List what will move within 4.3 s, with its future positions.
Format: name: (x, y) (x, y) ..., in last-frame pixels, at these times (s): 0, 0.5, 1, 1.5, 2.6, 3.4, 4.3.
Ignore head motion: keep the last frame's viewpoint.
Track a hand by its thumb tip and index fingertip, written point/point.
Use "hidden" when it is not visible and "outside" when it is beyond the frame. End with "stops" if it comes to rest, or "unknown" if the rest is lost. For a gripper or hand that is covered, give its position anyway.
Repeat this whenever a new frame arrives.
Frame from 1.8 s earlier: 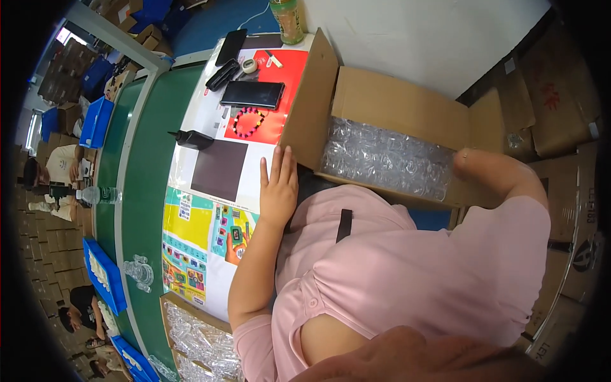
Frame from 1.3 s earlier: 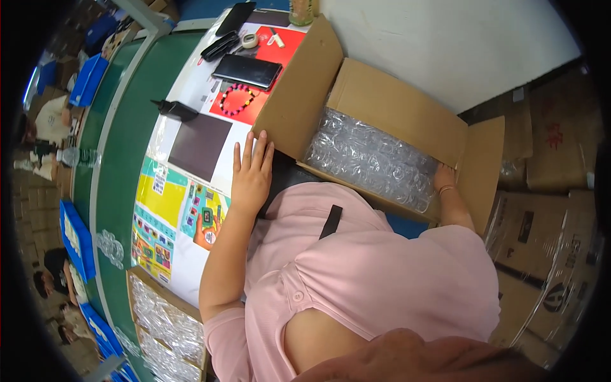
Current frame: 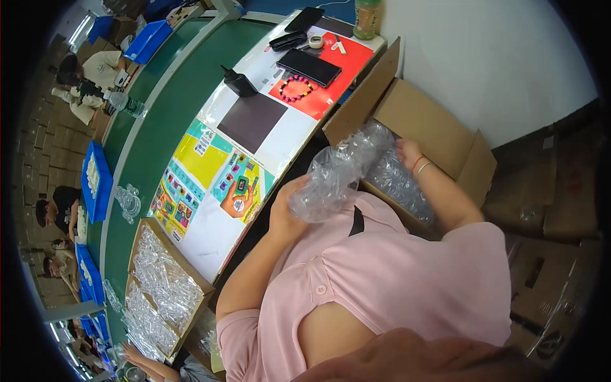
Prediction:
clear plastic vase-shaped part: (310, 201) (304, 205) (95, 272) (47, 222) hidden (160, 167) (149, 162)
clear plastic vase-shaped part: (334, 177) (327, 179) (147, 255) (89, 221) (101, 222) (85, 231) (83, 234)
clear plastic vase-shaped part: (356, 158) (349, 156) (196, 239) (117, 241) (122, 237) (114, 233) (114, 233)
clear plastic vase-shaped part: (377, 140) (373, 136) (288, 191) (165, 233) (163, 227) stops
clear plastic bag: (344, 170) (331, 170) (125, 276) (75, 246) (85, 243) (69, 240) (64, 243)
left hand: (321, 209)/(303, 184) (306, 216)/(285, 187) (100, 293)/(88, 253) (39, 232)/(32, 245) (124, 229)/(100, 215) (91, 222)/(65, 229) (87, 228)/(70, 223)
right hand: (398, 137)/(394, 139) (393, 136)/(392, 134) (337, 191)/(318, 152) (189, 216)/(171, 207) unknown

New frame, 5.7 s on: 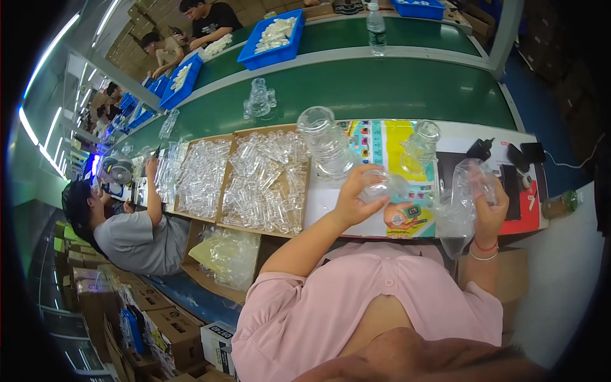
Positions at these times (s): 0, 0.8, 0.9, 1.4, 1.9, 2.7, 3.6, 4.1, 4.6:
clear plastic vase-shaped part: (384, 187) (364, 187) (370, 180) (371, 189) (386, 150) stops
clear plastic vase-shaped part: (321, 134) (321, 134) (321, 134) (321, 133) (271, 101) (325, 118) (328, 127) stops
clear plastic bag: (460, 208) (423, 202) (426, 206) (442, 179) (442, 179) (472, 175) (208, 247) (244, 260) (238, 259)
left hand: (383, 199)/(382, 181) (356, 180)/(353, 172) (328, 168)/(319, 167) (330, 142)/(313, 100) (254, 81)/(241, 54) (330, 121)/(323, 98) (181, 243)/(172, 246) (267, 266)/(257, 257) (268, 263)/(263, 256)
right hand: (475, 191)/(475, 179) (417, 206)/(429, 202) (421, 201)/(436, 199) (377, 200)/(373, 163) (388, 154)/(389, 124) (533, 135)/(528, 120) (369, 229)/(361, 214) (376, 239)/(372, 221) (375, 237)/(372, 223)

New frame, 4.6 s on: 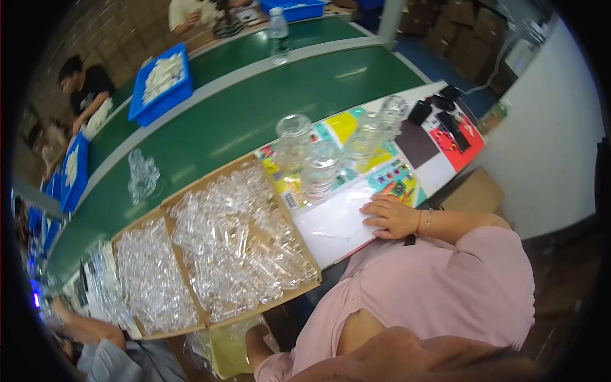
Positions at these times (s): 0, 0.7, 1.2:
left hand: (268, 327)/(256, 323) (438, 238)/(452, 223) (543, 231)/(546, 217)
right hand: (378, 233)/(368, 222) (410, 192)/(406, 185) (510, 101)/(518, 98)

